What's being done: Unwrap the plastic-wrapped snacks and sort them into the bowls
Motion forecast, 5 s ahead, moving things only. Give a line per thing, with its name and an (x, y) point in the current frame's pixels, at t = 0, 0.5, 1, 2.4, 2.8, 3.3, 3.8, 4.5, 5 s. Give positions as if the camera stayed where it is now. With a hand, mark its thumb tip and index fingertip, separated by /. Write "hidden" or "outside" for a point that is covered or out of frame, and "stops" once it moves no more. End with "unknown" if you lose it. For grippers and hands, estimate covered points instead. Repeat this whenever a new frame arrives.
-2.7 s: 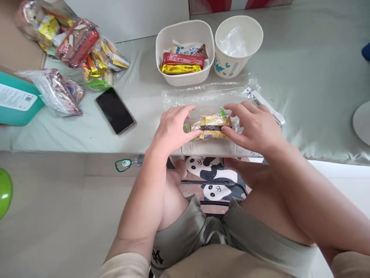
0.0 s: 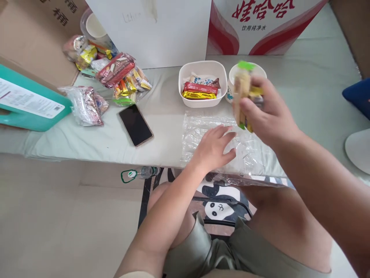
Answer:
left hand: (234, 149)/(237, 136) (236, 149)/(239, 137) (221, 148)/(225, 136) (214, 145)/(219, 133) (200, 179)/(207, 163) (186, 147)/(188, 149) (184, 134)/(179, 134) (186, 144)/(184, 135) (185, 141)/(180, 146)

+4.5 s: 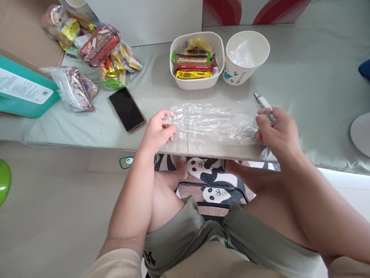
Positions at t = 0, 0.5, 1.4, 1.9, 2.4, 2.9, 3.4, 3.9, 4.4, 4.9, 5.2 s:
clear plastic wrap sheet: (214, 124) (217, 128) (233, 124) (237, 130) (228, 133) (225, 131) (221, 134) (219, 131) (220, 130) (222, 133) (218, 131)
left hand: (177, 128)/(175, 119) (177, 126)/(172, 131) (199, 157)/(208, 143) (211, 171)/(217, 144) (214, 150)/(210, 152) (212, 142)/(212, 134) (205, 132)/(204, 130) (199, 132)/(198, 129) (206, 150)/(211, 142) (206, 134)/(206, 138) (202, 132)/(203, 122)
right hand: (255, 119)/(255, 116) (259, 123)/(261, 116) (243, 134)/(240, 131) (226, 154)/(223, 155) (237, 144)/(238, 149) (236, 131)/(241, 120) (234, 133)/(244, 113) (217, 155)/(212, 143) (234, 144)/(226, 142) (232, 138)/(233, 122) (232, 131)/(235, 114)

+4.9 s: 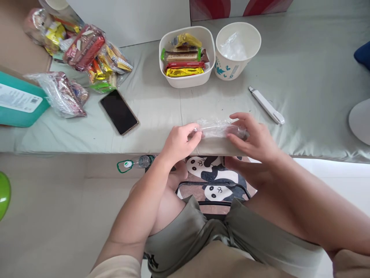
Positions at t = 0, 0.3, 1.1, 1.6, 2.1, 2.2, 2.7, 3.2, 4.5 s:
clear plastic wrap sheet: (216, 130) (212, 129) (207, 141) (216, 135) (221, 134) (224, 122) (229, 52) hidden hidden
bunch of yellow-orange snack bars: (101, 69) (101, 69) (101, 69) (101, 69) (101, 69) (101, 69) (101, 69) (101, 69) (43, 5)
plastic-wrapped red snack bundle: (84, 47) (84, 47) (84, 47) (84, 47) (84, 47) (84, 47) (84, 47) (84, 47) (74, 1)
left hand: (200, 133)/(202, 136) (197, 131)/(197, 121) (193, 120)/(194, 127) (216, 133)/(213, 131) (213, 119)/(213, 126) (217, 123)/(213, 115) (201, 107)/(196, 102) (157, 89)/(159, 92) (91, 89)/(113, 97)
right hand: (228, 135)/(228, 119) (228, 128)/(230, 110) (211, 149)/(211, 151) (217, 135)/(219, 136) (229, 126)/(227, 130) (223, 126)/(231, 112) (228, 43)/(238, 55) (209, 22)/(219, 38) (50, 29)/outside

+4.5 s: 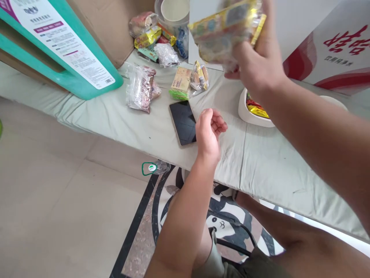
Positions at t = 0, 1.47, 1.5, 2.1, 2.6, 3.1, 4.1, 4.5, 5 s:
white utility knife: hidden (351, 174) (339, 180) (338, 164) (352, 178) (303, 175) (351, 171) (359, 176) (359, 176)
bunch of yellow-orange snack bars: (223, 32) (265, 162) (265, 164) (275, 177) (283, 163) (292, 161) (280, 145) (292, 153) (280, 165)
clear plastic wrap sheet: (223, 36) (259, 163) (259, 164) (272, 177) (279, 162) (286, 159) (272, 143) (281, 150) (273, 163)
plastic-wrapped red snack bundle: (246, 39) (329, 158) stops
left hand: (208, 102)/(217, 115) (270, 138)/(254, 143) (270, 140)/(253, 144) (285, 162)/(269, 159) (291, 157)/(267, 145) (295, 155)/(275, 144) (277, 139)/(255, 124) (287, 150)/(263, 130) (267, 175)/(274, 152)
right hand: (224, 52)/outside (325, 179)/(330, 180) (315, 182)/(323, 184) (305, 161)/(322, 173) (337, 173)/(324, 178) (298, 177)/(279, 186) (336, 172)/(331, 157) (302, 164)/(300, 162) (307, 174)/(295, 165)

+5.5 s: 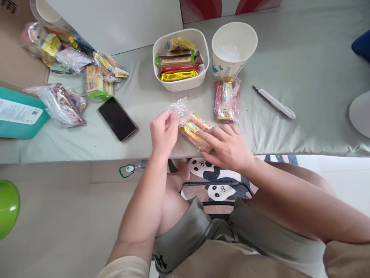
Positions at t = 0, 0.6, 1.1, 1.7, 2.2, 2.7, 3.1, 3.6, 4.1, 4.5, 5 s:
bunch of yellow-orange snack bars: (198, 131) (202, 134) (206, 138) (206, 138) (206, 138) (206, 138) (206, 138) (206, 138) (206, 138) (204, 139) (202, 138)
clear plastic wrap sheet: (190, 122) (193, 131) (197, 132) (206, 136) (206, 127) (208, 123) (207, 139) (202, 146) stops
left hand: (176, 113)/(178, 122) (157, 120)/(157, 127) (158, 120)/(153, 118) (182, 129)/(184, 133) (164, 106)/(162, 109) (188, 125)/(187, 122) (171, 119)/(172, 128) (173, 129)/(165, 105) (163, 150)/(176, 133) (170, 156)/(173, 159) (176, 140)/(179, 144)
right hand: (203, 149)/(195, 134) (224, 147)/(237, 149) (229, 139)/(233, 141) (240, 139)/(238, 142) (250, 127)/(239, 128) (219, 136)/(217, 139) (211, 175)/(214, 179) (222, 141)/(215, 143) (210, 150)/(200, 131) (209, 153)/(196, 132) (210, 149)/(199, 129)

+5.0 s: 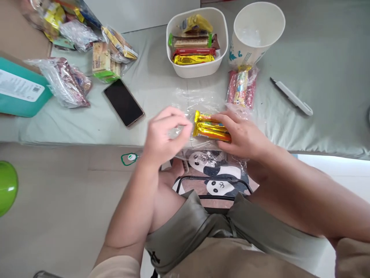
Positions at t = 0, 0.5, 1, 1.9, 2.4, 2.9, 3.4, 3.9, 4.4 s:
bunch of yellow-orange snack bars: (212, 127) (217, 128) (214, 134) (250, 99) (191, 34) (195, 41) stops
clear plastic wrap sheet: (211, 133) (211, 133) (211, 133) (211, 133) (211, 133) (211, 133) (216, 132) (223, 121) (216, 117)
left hand: (188, 125)/(190, 130) (196, 146)/(197, 113) (184, 150)/(191, 116) (214, 134)/(214, 116) (211, 136)/(210, 115) (212, 136)/(211, 115) (208, 127)/(207, 105) (180, 100)/(173, 97) (169, 88)/(162, 92)
right hand: (219, 140)/(209, 118) (222, 134)/(218, 122) (221, 141)/(215, 125) (231, 118)/(237, 108) (194, 41)/(192, 9) (208, 52)/(198, 33) (243, 117)/(238, 121) (268, 135)/(289, 128) (265, 110)/(268, 114)

